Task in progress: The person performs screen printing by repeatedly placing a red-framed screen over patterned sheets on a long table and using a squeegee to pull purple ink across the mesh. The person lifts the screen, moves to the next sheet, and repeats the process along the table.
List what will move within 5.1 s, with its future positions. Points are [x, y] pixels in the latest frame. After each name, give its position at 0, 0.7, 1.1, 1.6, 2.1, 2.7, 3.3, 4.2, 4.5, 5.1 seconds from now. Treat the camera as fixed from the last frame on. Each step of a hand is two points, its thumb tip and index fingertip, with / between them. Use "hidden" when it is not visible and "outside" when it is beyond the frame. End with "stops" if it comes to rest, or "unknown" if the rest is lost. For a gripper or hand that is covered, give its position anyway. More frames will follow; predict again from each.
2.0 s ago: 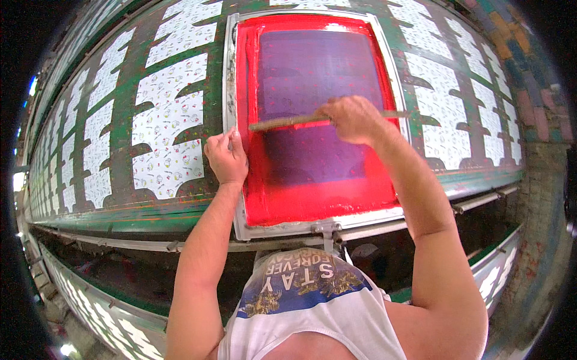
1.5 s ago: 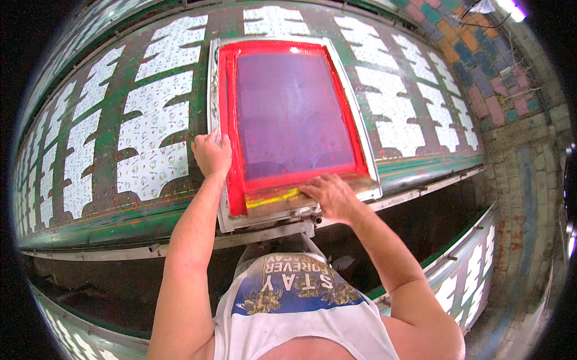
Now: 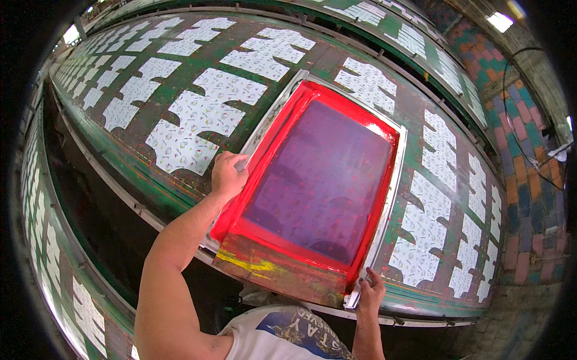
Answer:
red-bordered printing screen with metal frame: [316, 180] [359, 189] [411, 231] [423, 245] [409, 238] [417, 243] [419, 247] [418, 236] [418, 235] [417, 241]
paint-stained wooden squeegee: [279, 272] [314, 281] [378, 307] [396, 314] [397, 313] [402, 307] [399, 314] [436, 184] [439, 173] [433, 221]
left hand: [244, 169]/[246, 158] [259, 163]/[260, 152] [334, 208]/[336, 200] [359, 225]/[360, 219] [359, 228]/[359, 224] [367, 233]/[368, 227] [378, 231]/[373, 213] [373, 236]/[369, 226] [374, 237]/[369, 226] [373, 230]/[369, 223]
right hand: [362, 281]/[368, 269] [390, 288]/[397, 276] [422, 300]/[426, 291] [431, 303]/[434, 296] [423, 315]/[431, 304] [411, 314]/[410, 303] [404, 324]/[406, 308] [438, 187]/[433, 177] [442, 177]/[436, 166] [435, 222]/[429, 214]

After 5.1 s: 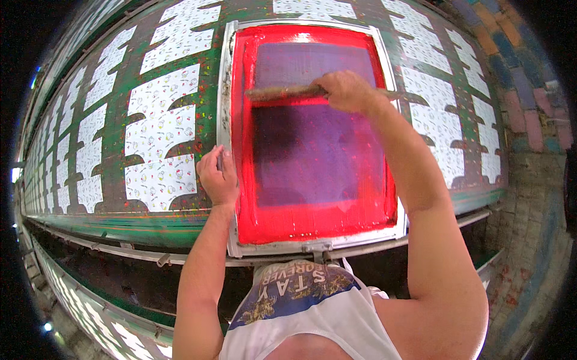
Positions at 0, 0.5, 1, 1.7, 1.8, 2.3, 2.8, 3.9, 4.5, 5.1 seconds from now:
red-bordered printing screen with metal frame: [314, 130] [316, 139] [321, 129] [319, 132] [319, 131] [326, 127] [399, 122] [438, 137] [433, 135] [440, 139]
paint-stained wooden squeegee: [332, 92] [329, 214] [326, 233] [316, 232] [318, 233] [322, 237] [387, 218] [426, 209] [430, 207] [449, 207]
left hand: [227, 153]/[221, 147] [232, 146]/[225, 138] [231, 149]/[219, 138] [221, 155]/[211, 143] [221, 156]/[212, 142] [219, 158]/[210, 145] [292, 136]/[284, 127] [380, 145]/[379, 141] [384, 148]/[382, 142] [396, 143]/[385, 130]
right hand: [328, 93]/[315, 87] [338, 218]/[323, 208] [335, 255]/[320, 240] [395, 201]/[398, 181] [395, 201]/[397, 182] [403, 201]/[403, 185] [447, 184]/[448, 173] [470, 187]/[470, 177] [452, 222]/[451, 213] [458, 213]/[452, 204]

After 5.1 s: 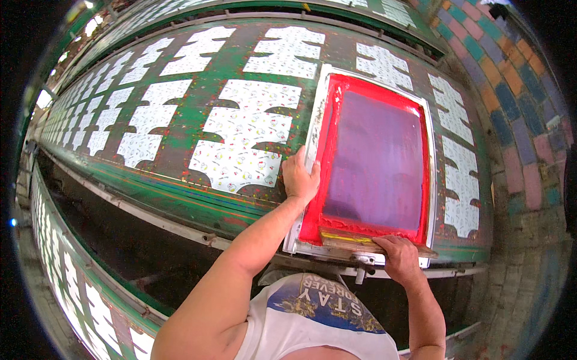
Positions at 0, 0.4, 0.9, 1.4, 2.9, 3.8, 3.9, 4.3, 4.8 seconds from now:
red-bordered printing screen with metal frame: [371, 165] [375, 162] [373, 162] [368, 160] [372, 168] [381, 169] [383, 168] [419, 166] [455, 187]
paint-stained wooden squeegee: [377, 245] [374, 232] [387, 123] [385, 98] [374, 257] [363, 254] [365, 255] [399, 250] [442, 258]
left hand: [317, 163]/[304, 148] [312, 162]/[308, 155] [306, 167]/[302, 161] [315, 167]/[307, 161] [297, 163]/[293, 149] [289, 169]/[287, 152] [290, 168]/[287, 152] [328, 157]/[326, 143] [405, 187]/[404, 180]
right hand: [386, 252]/[376, 238] [382, 242]/[374, 225] [391, 128]/[382, 117] [390, 99]/[387, 97] [376, 273]/[371, 253] [423, 238]/[424, 228] [427, 239]/[428, 229] [450, 234]/[452, 226] [474, 242]/[475, 235]

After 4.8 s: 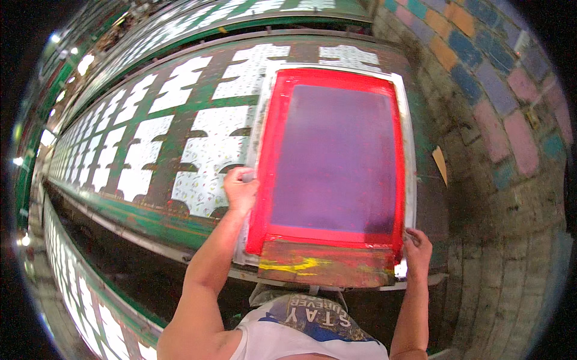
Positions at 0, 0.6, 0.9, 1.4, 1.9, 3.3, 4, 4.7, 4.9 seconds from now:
red-bordered printing screen with metal frame: [334, 164] [350, 172] [349, 174] [347, 173] [348, 176] [349, 170] [348, 181] [350, 173] [349, 171]
paint-stained wooden squeegee: [326, 265] [346, 266] [348, 266] [357, 255] [353, 256] [360, 111] [355, 256] [347, 262] [344, 262]
left hand: [253, 179]/[249, 171] [275, 184]/[270, 178] [277, 186]/[273, 180] [284, 187]/[280, 181] [287, 185]/[281, 178] [276, 183]/[272, 179] [276, 176]/[275, 178] [285, 180]/[278, 174] [282, 181]/[274, 174]
right hand: [405, 240]/[407, 230] [417, 244]/[421, 233] [369, 289]/[361, 273] [364, 264]/[353, 250] [359, 265]/[349, 246] [363, 113]/[356, 110] [362, 262]/[350, 246] [362, 287]/[350, 267] [397, 268]/[397, 248]

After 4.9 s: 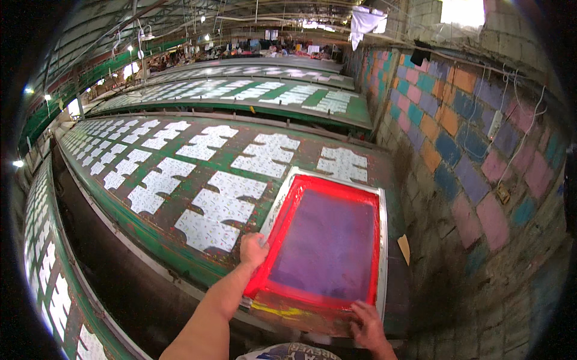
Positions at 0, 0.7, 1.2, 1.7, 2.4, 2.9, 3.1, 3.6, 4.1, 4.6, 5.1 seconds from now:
right hand: [353, 327]/[353, 307] [372, 322]/[382, 306] [373, 320]/[382, 307] [375, 318]/[384, 307] [374, 318]/[383, 306] [375, 319]/[382, 307] [375, 319]/[382, 307] [395, 309]/[399, 295] [405, 304]/[404, 290] [382, 315]/[386, 304] [385, 316]/[386, 305]

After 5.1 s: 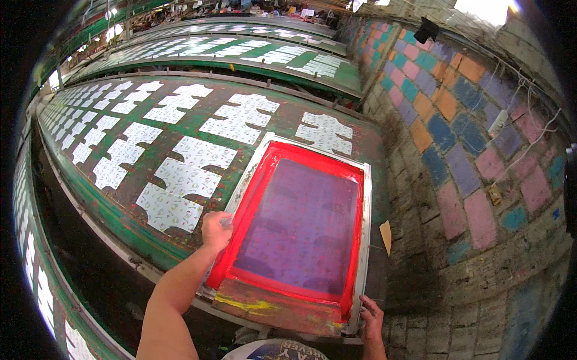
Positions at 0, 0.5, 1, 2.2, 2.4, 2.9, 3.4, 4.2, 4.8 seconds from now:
red-bordered printing screen with metal frame: [298, 229] [320, 230] [353, 249] [344, 351] outside outside hidden hidden outside
paint-stained wooden squeegee: [277, 309] [303, 314] [354, 339] outside outside outside outside outside outside
left hand: [229, 225]/[228, 218] [234, 221]/[231, 214] [238, 264]/[233, 255] outside unknown
right hand: [361, 311]/[362, 298] [398, 304]/[393, 289] [429, 295]/[413, 280] [414, 273]/[390, 276] [410, 305]/[384, 316] outside outside outside outside

